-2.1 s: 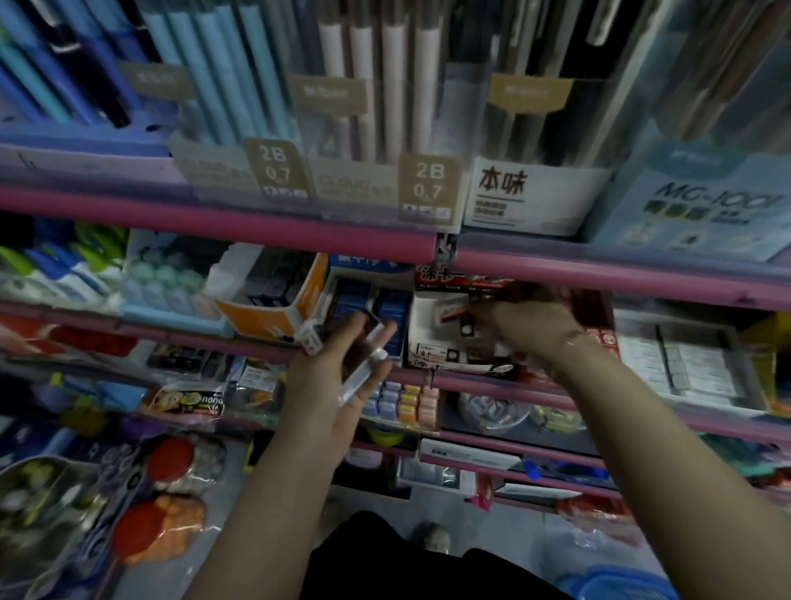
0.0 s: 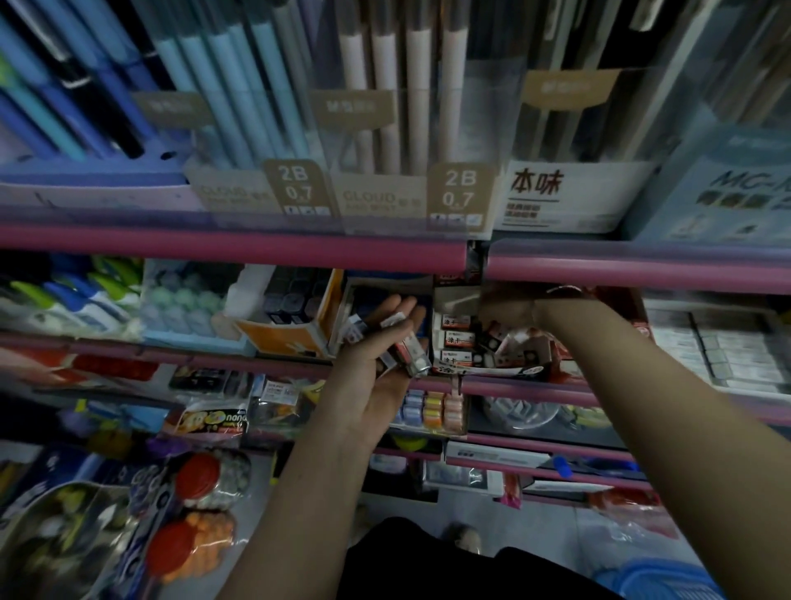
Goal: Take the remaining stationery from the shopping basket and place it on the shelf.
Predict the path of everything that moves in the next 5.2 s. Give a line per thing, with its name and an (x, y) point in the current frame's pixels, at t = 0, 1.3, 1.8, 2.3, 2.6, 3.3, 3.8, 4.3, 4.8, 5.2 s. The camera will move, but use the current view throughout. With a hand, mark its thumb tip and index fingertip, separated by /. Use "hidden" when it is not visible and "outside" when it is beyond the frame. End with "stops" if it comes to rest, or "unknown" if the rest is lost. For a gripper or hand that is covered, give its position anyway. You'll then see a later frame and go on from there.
bunch of small white sleeved erasers: (398, 344) (457, 335) (433, 309) (448, 320) (474, 336) (494, 309) (464, 336) (465, 332) (483, 323) (504, 322)
bunch of small white sleeved erasers: (504, 343) (508, 348) (496, 348) (515, 353) (532, 323) (556, 350) (514, 338) (522, 338) (532, 339) (588, 357)
left hand: (410, 322)/(408, 297) (440, 327)/(450, 316) (428, 338)/(445, 321) (447, 323)/(457, 299) (490, 340)/(495, 312) (499, 295)/(496, 289) (470, 338)/(466, 322) (474, 337)/(468, 323) (528, 336)/(529, 343) (489, 320)/(498, 331)
right hand: (464, 311)/(477, 326) (485, 303)/(502, 320) (467, 295)/(466, 308) (498, 318)/(504, 340) (540, 311)/(545, 317) (519, 317)/(527, 332) (513, 326)/(500, 314) (524, 325)/(533, 342) (510, 277)/(521, 287) (531, 305)/(516, 315)

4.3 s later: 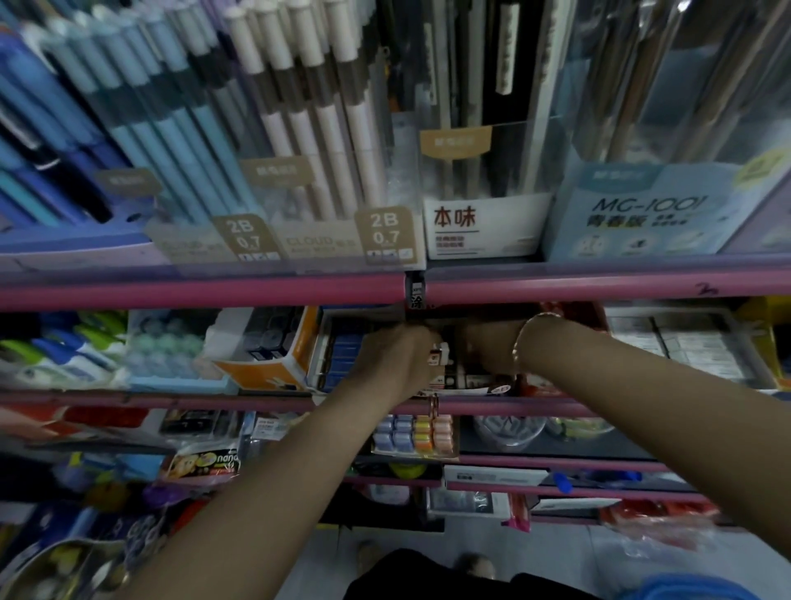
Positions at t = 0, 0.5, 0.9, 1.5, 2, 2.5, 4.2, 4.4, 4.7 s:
bunch of small white sleeved erasers: (438, 354) (447, 344) (467, 342) (430, 322) (431, 352) (432, 327) (439, 350) (438, 350) (435, 356)
bunch of small white sleeved erasers: (490, 355) (496, 355) (545, 369) (503, 334) (481, 345) (489, 322) hidden hidden hidden
left hand: (447, 358)/(441, 344) (489, 353)/(490, 360) (451, 341)/(463, 351) (462, 337)/(451, 340) (441, 358)/(430, 342) (439, 334)/(445, 337) (446, 362)/(430, 312) (446, 365)/(429, 316) (436, 370)/(443, 313)
right hand: (490, 343)/(497, 359) (469, 299)/(482, 307) (487, 324)/(477, 334) (479, 350)/(470, 329) (489, 334)/(470, 319) (452, 326)/(473, 342) unknown

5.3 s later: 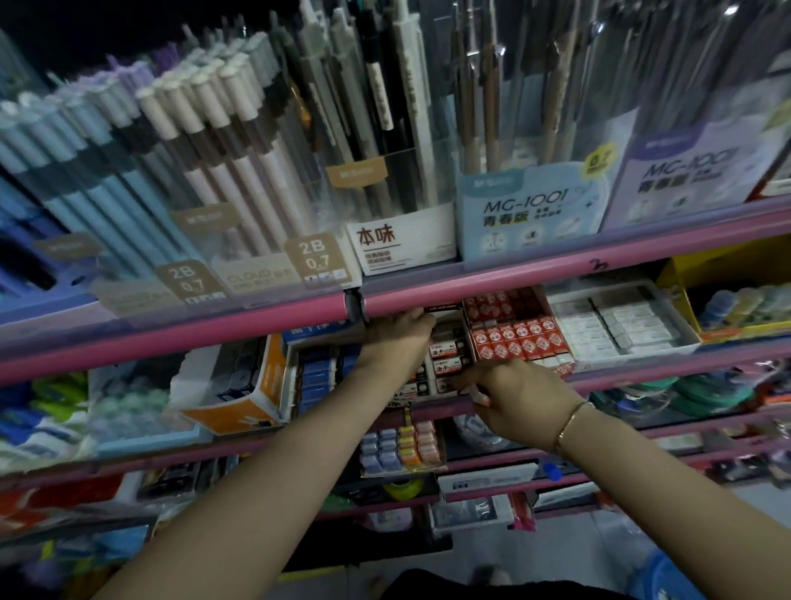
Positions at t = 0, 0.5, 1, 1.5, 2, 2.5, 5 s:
bunch of small white sleeved erasers: hidden hidden hidden (396, 365) (385, 354) (403, 355) (411, 378)
bunch of small white sleeved erasers: (478, 395) (473, 391) (456, 353) (473, 391) (433, 344) (441, 346) (439, 358)
left hand: (424, 333)/(429, 317) (419, 345)/(429, 332) (460, 350)/(457, 333) (387, 373)/(402, 353) (403, 353)/(384, 334) (393, 351)/(382, 346) (410, 335)/(409, 323)
right hand: (471, 393)/(442, 377) (470, 390)/(450, 386) (435, 380)/(446, 344) (484, 373)/(456, 336) (440, 323)/(449, 322) (446, 326)/(444, 315) (445, 332)/(444, 322)

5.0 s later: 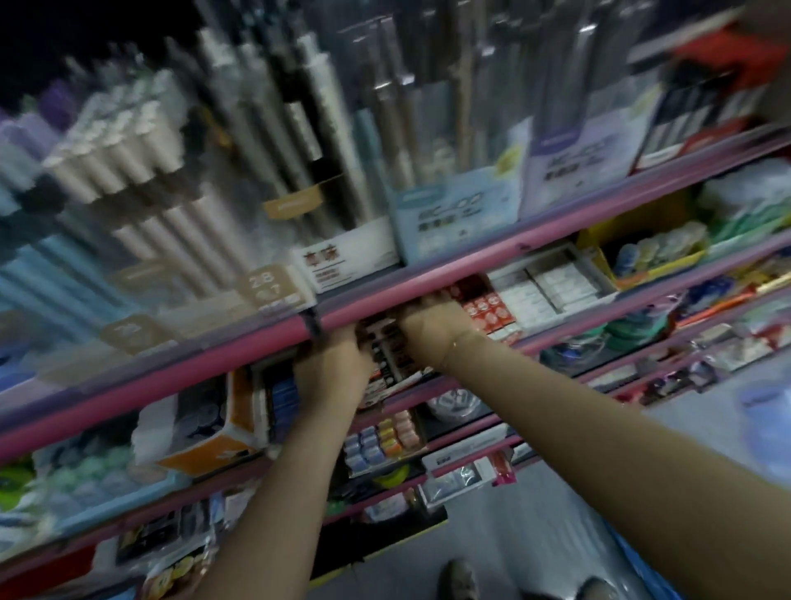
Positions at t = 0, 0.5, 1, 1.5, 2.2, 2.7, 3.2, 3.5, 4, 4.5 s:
handful of small white sleeved erasers: hidden (645, 539) (645, 539) (645, 539) (645, 544) (645, 532) (640, 547) (641, 551) (647, 531) (738, 517)
handful of small white sleeved erasers: hidden (701, 578) (701, 578) (684, 564) (674, 567) (677, 563) (652, 559) (663, 557) (681, 553) (778, 535)
left hand: (367, 338)/(363, 325) (736, 463)/(742, 468) (652, 524)/(639, 507) (656, 525)/(649, 496) (639, 543)/(649, 525) (637, 539)/(629, 523) (623, 547)/(623, 536) (628, 543)/(634, 540) (630, 528)/(632, 519) (733, 510)/(744, 521)
right hand: (399, 328)/(396, 318) outside (716, 579)/(722, 568) (671, 559)/(697, 565) (665, 556)/(678, 540) (674, 562)/(673, 556) (654, 568)/(658, 559) (660, 556)/(668, 552) (673, 565)/(684, 555) (757, 518)/(754, 515)

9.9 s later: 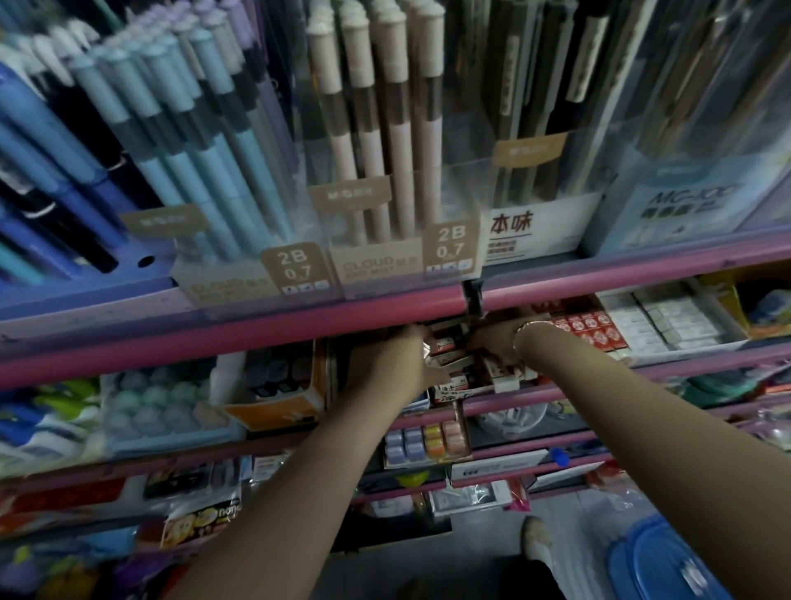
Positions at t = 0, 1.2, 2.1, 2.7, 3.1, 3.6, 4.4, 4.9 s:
handful of small white sleeved erasers: (426, 371) (396, 400) (427, 414) (450, 397) (454, 362) (462, 378) (478, 410) (449, 409)
handful of small white sleeved erasers: (501, 369) (520, 374) (499, 335) (500, 345) (497, 363) (491, 357) (509, 348) (491, 344)
left hand: (452, 374)/(430, 342) (442, 354)/(444, 366) (467, 361)/(469, 364) (482, 340)/(483, 345) (462, 364)/(468, 365) (457, 372)/(462, 373) (501, 342)/(500, 355) (466, 349)/(470, 342)
right hand: (464, 334)/(467, 344) (473, 361)/(470, 352) (489, 300)/(479, 311) (508, 350)/(503, 335) (496, 349)/(495, 344) (494, 362)/(493, 353) (523, 343)/(509, 337) (491, 326)/(478, 324)

